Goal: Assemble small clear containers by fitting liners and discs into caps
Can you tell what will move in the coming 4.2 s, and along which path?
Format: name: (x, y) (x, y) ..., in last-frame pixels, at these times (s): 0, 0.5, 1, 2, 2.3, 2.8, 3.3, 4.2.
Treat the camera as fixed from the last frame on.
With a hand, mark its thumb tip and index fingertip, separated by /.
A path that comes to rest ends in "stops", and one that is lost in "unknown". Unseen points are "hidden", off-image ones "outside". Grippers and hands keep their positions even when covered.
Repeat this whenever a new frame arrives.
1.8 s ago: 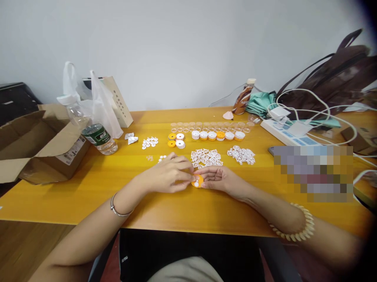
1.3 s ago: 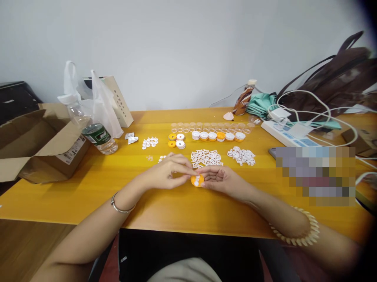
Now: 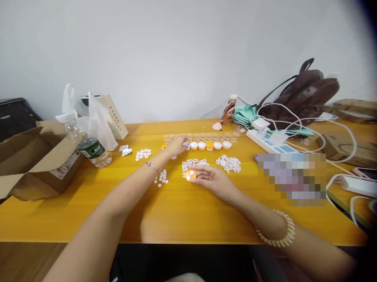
white round cap: (186, 146) (177, 165) (182, 171) (186, 174) (186, 176) (186, 177) (184, 178) (175, 189)
left hand: (187, 146)/(188, 140) (173, 166)/(178, 158) (180, 172)/(185, 165) (186, 180)/(188, 170) (188, 181)/(189, 173) (189, 181)/(190, 175) (188, 181)/(186, 179) (175, 194)/(179, 191)
right hand: (192, 181)/(188, 169) (193, 178)/(189, 165) (191, 178)/(189, 168) (191, 182)/(188, 171) (191, 182)/(187, 171) (190, 182)/(188, 173) (188, 185)/(184, 175) (217, 157)/(219, 159)

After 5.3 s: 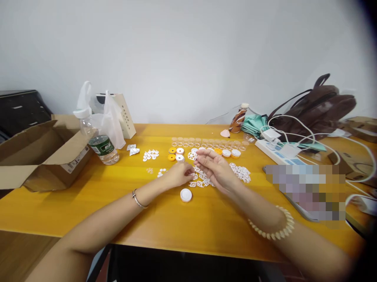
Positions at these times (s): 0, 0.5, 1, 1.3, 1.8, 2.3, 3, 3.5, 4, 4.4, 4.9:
white spoked plastic wheel: hidden (196, 164) (196, 180) (193, 185) (186, 192) (186, 191) (188, 188) (190, 188) (198, 184) stops
white perforated plastic piece: hidden (187, 166) (184, 177) (183, 180) (183, 189) (184, 189) (187, 187) (189, 187) (196, 181) stops
left hand: (193, 177)/(193, 176) (187, 170)/(184, 172) (185, 182)/(188, 173) (185, 187)/(185, 178) (185, 196)/(187, 188) (185, 194)/(187, 187) (189, 192)/(191, 185) (191, 188)/(191, 187) (188, 167)/(189, 168) (193, 165)/(193, 166) (189, 172)/(190, 171)
right hand: (198, 158)/(199, 153) (197, 167)/(200, 166) (202, 183)/(202, 182) (195, 191)/(195, 190) (187, 196)/(187, 191) (188, 196)/(188, 193) (192, 193)/(192, 195) (193, 192)/(192, 195) (201, 190)/(205, 184) (198, 189)/(202, 185) (197, 189)/(200, 186)

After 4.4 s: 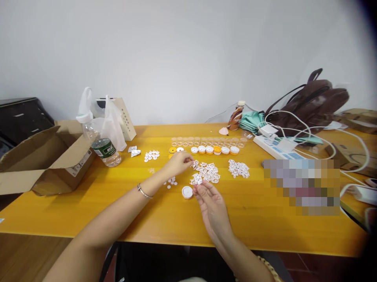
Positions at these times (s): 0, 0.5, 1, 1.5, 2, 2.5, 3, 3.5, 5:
white spoked plastic wheel: (198, 181) (197, 181) (194, 182) (193, 182) (192, 183) (190, 185) (193, 183) (188, 182) (191, 186)
white perforated plastic piece: (195, 163) (189, 171) (188, 168) (188, 173) (191, 180) (189, 182) (192, 181) (187, 181) (191, 185)
left hand: (194, 163)/(194, 164) (190, 170)/(191, 169) (187, 170)/(188, 165) (189, 177)/(189, 169) (189, 184)/(196, 179) (188, 186)/(195, 183) (192, 187)/(200, 179) (190, 186)/(193, 182) (183, 158)/(184, 155)
right hand: (199, 186)/(202, 181) (198, 186)/(201, 182) (196, 188)/(199, 183) (195, 188)/(197, 187) (193, 189)/(196, 187) (193, 189)/(196, 187) (196, 186)/(196, 188) (195, 188)/(201, 181) (189, 195)/(194, 181)

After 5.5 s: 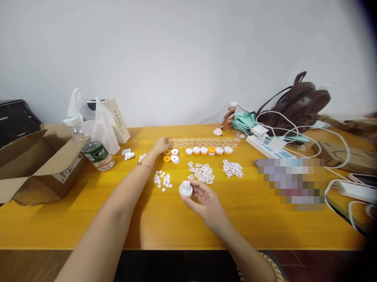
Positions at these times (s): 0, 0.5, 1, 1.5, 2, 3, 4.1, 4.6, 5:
clear plastic cover: (168, 143) (180, 164) (182, 175) (184, 180) (184, 180) (186, 182) (181, 183) (184, 182) (184, 181)
left hand: (172, 139)/(170, 138) (179, 164)/(180, 153) (183, 179)/(182, 167) (183, 185)/(185, 172) (185, 186)/(186, 174) (183, 184)/(189, 174) (181, 186)/(182, 170) (181, 183)/(188, 168) (181, 182)/(184, 159)

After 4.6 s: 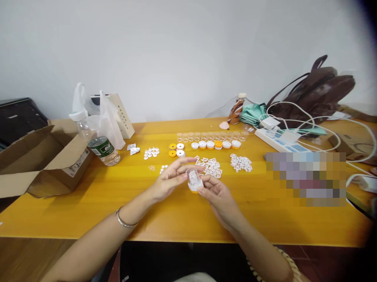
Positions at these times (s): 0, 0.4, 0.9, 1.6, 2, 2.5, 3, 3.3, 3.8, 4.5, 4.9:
orange round base: (197, 191) hidden hidden hidden hidden (197, 194) (197, 190) (200, 188) (202, 184) (203, 191) (202, 192)
left hand: (189, 177)/(196, 162) (189, 176)/(191, 153) (194, 182)/(194, 154) (193, 182)/(193, 157) (194, 182)/(194, 158) (192, 182)/(201, 178) (192, 188)/(202, 178) (195, 187)/(202, 177) (199, 183)/(200, 176) (199, 188)/(204, 180) (202, 188)/(203, 182)
right hand: (195, 188)/(197, 182) (196, 187)/(198, 181) (196, 187)/(197, 181) (196, 187)/(198, 182) (195, 189)/(198, 183) (196, 192)/(200, 188) (199, 186)/(195, 181) (202, 185)/(193, 190) (203, 180)/(194, 187) (206, 177)/(197, 194) (209, 183)/(192, 189)

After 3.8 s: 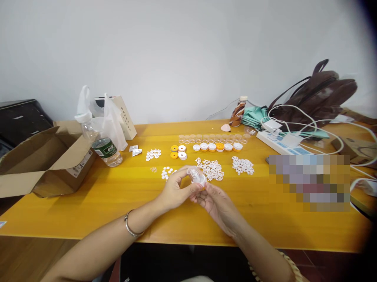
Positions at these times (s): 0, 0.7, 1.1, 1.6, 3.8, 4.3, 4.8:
orange round base: (204, 186) (205, 193) (205, 194) hidden hidden hidden hidden
white round cap: (201, 182) (203, 188) (203, 188) (202, 186) hidden (256, 138) (256, 139)
clear plastic cover: (196, 175) (197, 179) (198, 179) (198, 178) hidden (251, 134) (255, 134)
left hand: (202, 185)/(203, 178) (202, 190)/(206, 182) (205, 190)/(206, 184) (204, 189)/(205, 184) (208, 206)/(216, 205) (206, 201)/(215, 198) (147, 157)/(146, 155)

